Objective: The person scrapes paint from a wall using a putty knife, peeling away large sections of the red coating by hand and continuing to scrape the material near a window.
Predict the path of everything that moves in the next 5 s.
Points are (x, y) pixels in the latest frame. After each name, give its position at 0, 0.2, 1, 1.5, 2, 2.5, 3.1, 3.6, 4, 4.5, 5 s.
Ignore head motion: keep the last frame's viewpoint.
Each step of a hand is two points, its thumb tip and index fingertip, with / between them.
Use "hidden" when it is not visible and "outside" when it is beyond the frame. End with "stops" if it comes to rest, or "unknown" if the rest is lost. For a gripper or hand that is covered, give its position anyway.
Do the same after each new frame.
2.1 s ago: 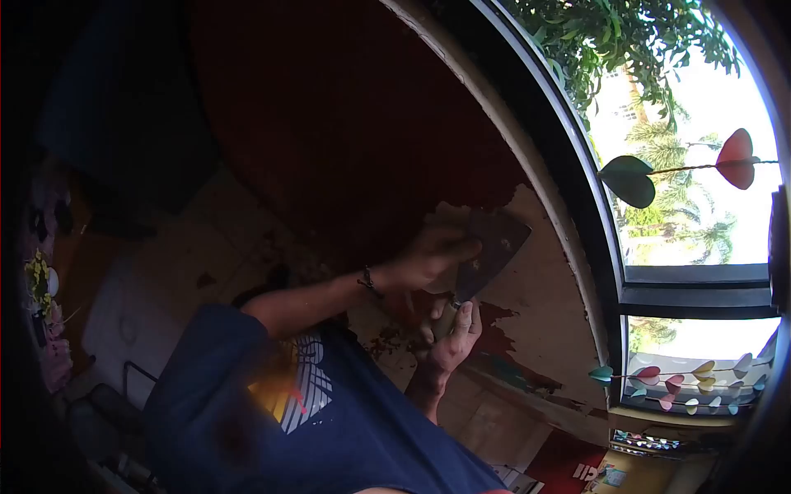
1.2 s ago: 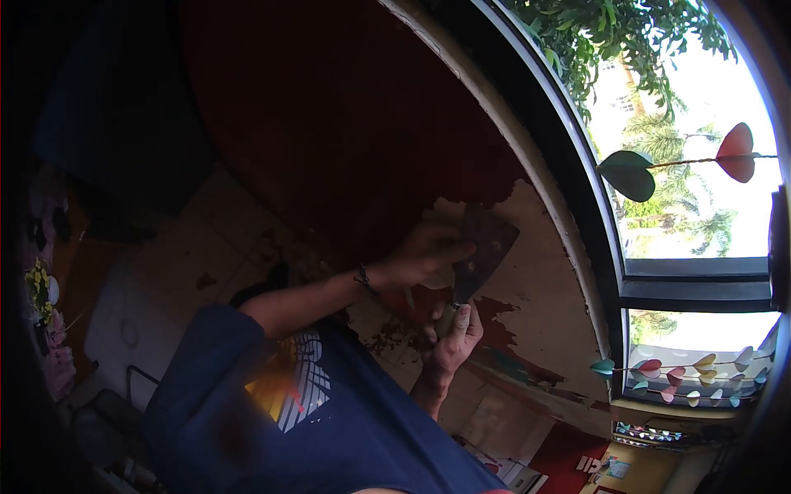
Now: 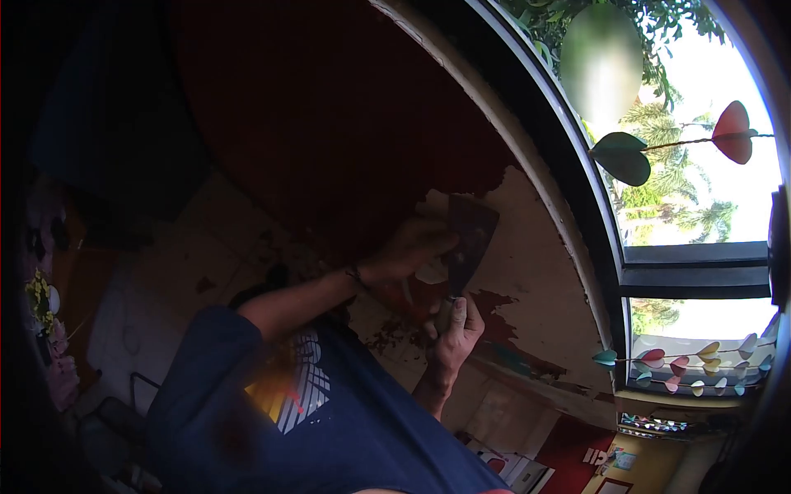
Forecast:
metal putty knife: (465, 256) (461, 254) (462, 257) (457, 253) (458, 251) (461, 254) (467, 248) (480, 257) (482, 249) (494, 246) (507, 242)
left hand: (455, 241)/(457, 252) (457, 239)/(460, 250) (450, 242)/(453, 251) (450, 233)/(451, 246) (451, 233)/(448, 242) (455, 241)/(454, 248) (456, 235)/(456, 244) (466, 253)/(466, 258) (471, 233)/(471, 243) (481, 232)/(482, 242) (503, 227)/(503, 238)
right hand: (462, 299)/(447, 290) (457, 294)/(442, 282) (460, 296)/(440, 293) (452, 293)/(434, 292) (456, 289)/(439, 288) (456, 296)/(438, 294) (461, 290)/(442, 290) (477, 298)/(457, 296) (478, 288)/(457, 280) (490, 287)/(470, 273) (498, 291)/(483, 271)

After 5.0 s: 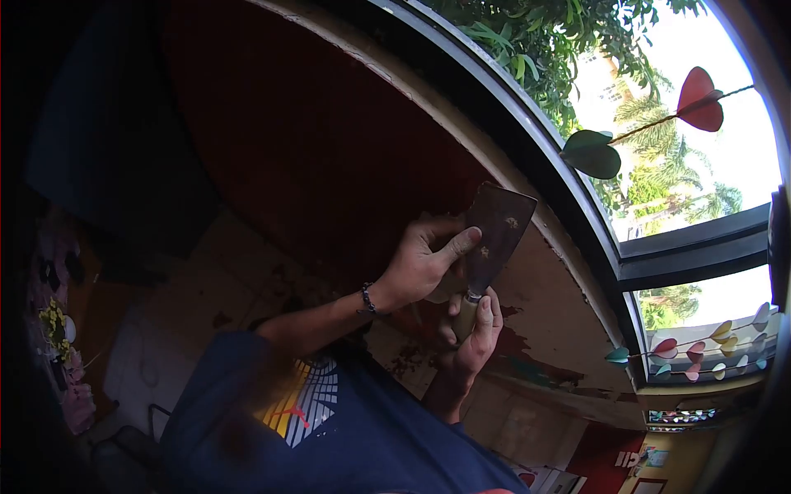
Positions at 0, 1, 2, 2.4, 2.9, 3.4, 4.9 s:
metal putty knife: (489, 251) (495, 256) (485, 246) (483, 238) (481, 240) (472, 250) (455, 260)
left hand: (480, 236)/(484, 247) (478, 246)/(482, 264) (468, 236)/(473, 252) (463, 225)/(473, 244) (461, 233)/(466, 253) (452, 241)/(456, 256) (437, 250)/(445, 263)
right hand: (488, 298)/(473, 282) (488, 307)/(478, 283) (478, 294)/(459, 273) (479, 287)/(463, 268) (479, 287)/(466, 270) (475, 289)/(456, 284) (461, 294)/(447, 298)

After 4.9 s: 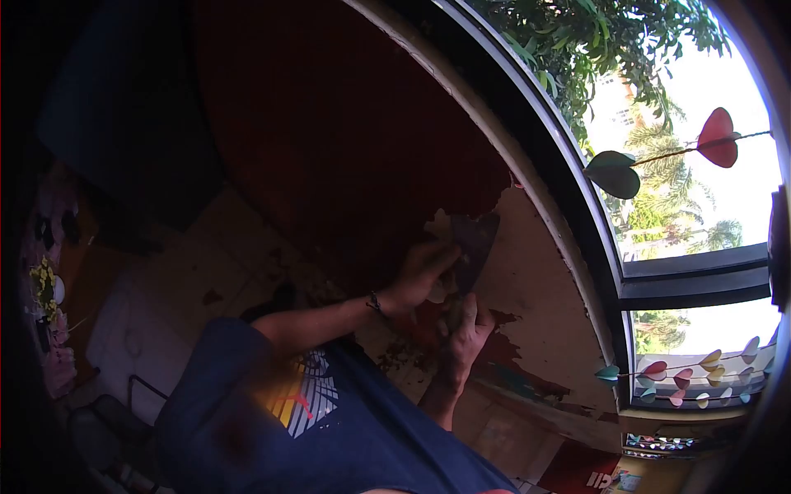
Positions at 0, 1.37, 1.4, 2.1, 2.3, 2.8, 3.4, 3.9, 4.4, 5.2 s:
metal putty knife: (470, 262) (466, 261) (467, 261) (468, 257) (467, 260) (475, 255) (475, 247) (486, 254) (488, 248) (491, 246)
left hand: (455, 250)/(460, 264) (456, 243)/(459, 258) (456, 244)/(459, 260) (454, 237)/(458, 253) (455, 241)/(458, 258) (464, 236)/(466, 253) (462, 226)/(459, 245) (471, 237)/(476, 252) (470, 225)/(472, 244) (476, 236)/(480, 251)
right hand: (472, 296)/(456, 299) (468, 295)/(452, 296) (467, 297)/(452, 297) (474, 288)/(456, 294) (470, 293)/(453, 300) (479, 289)/(460, 292) (479, 281)/(460, 282) (486, 298)/(474, 279) (481, 289)/(469, 268) (488, 285)/(473, 269)

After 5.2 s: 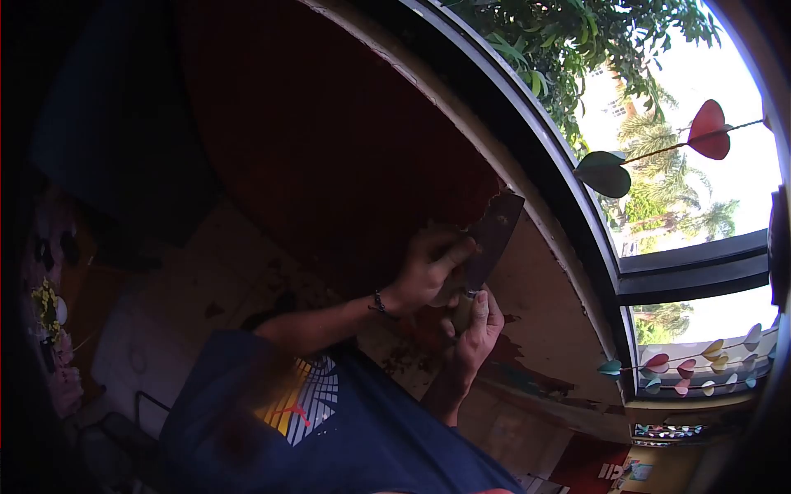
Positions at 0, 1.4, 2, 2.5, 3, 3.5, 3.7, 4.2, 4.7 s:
metal putty knife: (486, 253) (476, 273) (471, 273) (467, 265) (472, 268) (473, 270) (470, 264) stops
left hand: (470, 246)/(475, 259) (462, 263)/(467, 274) (455, 264)/(460, 277) (451, 258)/(456, 271) (456, 258)/(462, 266) (458, 260)/(463, 268) (456, 249)/(461, 257) (462, 252)/(468, 264) (456, 249)/(463, 262)
right hand: (484, 292)/(469, 276) (473, 307)/(461, 290) (467, 309)/(458, 290) (464, 302)/(448, 290) (469, 301)/(455, 289) (469, 306)/(458, 292) (471, 297)/(454, 289) stops

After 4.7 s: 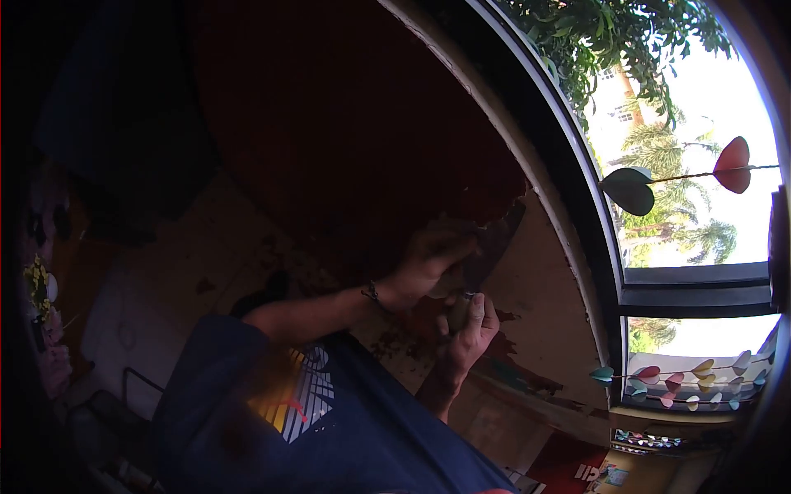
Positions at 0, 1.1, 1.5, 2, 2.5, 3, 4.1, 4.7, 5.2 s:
metal putty knife: (483, 259) (481, 256) (474, 254) (471, 269) (469, 266) (461, 272) (456, 271) stops
left hand: (468, 243)/(473, 257) (470, 235)/(469, 251) (462, 239)/(461, 252) (462, 252)/(463, 263) (458, 252)/(461, 263) (453, 258)/(456, 267) (448, 259)/(456, 270) (444, 260)/(453, 272) (442, 256)/(451, 270)
right hand: (482, 297)/(464, 290) (477, 291)/(463, 283) (465, 289)/(454, 283) (469, 304)/(455, 299) (466, 302)/(455, 297) (461, 307)/(451, 298) (458, 311)/(460, 294) (450, 311)/(451, 298) (450, 308)/(448, 294)

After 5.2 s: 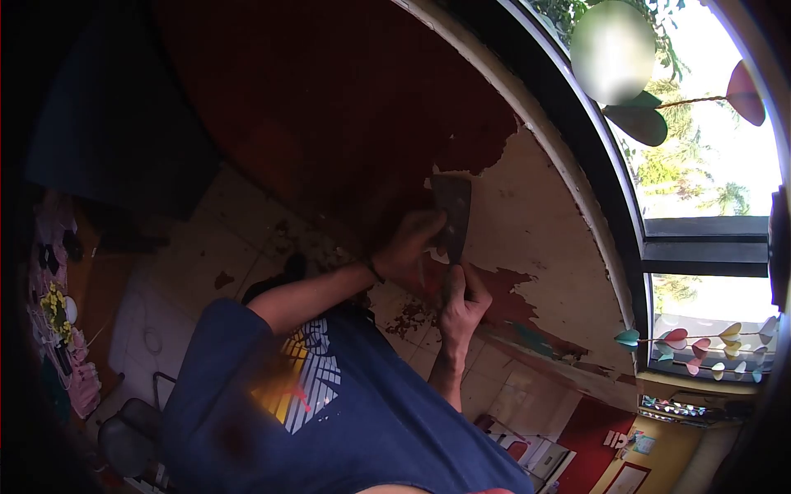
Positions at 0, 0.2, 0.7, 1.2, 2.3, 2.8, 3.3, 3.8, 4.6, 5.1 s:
left hand: (443, 218)/(454, 231) (442, 219)/(455, 232) (440, 215)/(451, 230) (441, 213)/(453, 225) (445, 217)/(454, 227) (438, 204)/(448, 216) (438, 198)/(448, 218) (444, 195)/(451, 219) (444, 187)/(456, 203) (444, 194)/(453, 210)
right hand: (457, 272)/(454, 257) (458, 269)/(454, 253) (456, 274)/(452, 259) (461, 263)/(453, 252) (462, 266)/(457, 253) (458, 255)/(450, 246) (460, 257)/(450, 248) (470, 261)/(455, 260) (469, 248)/(454, 249) (472, 260)/(458, 252)

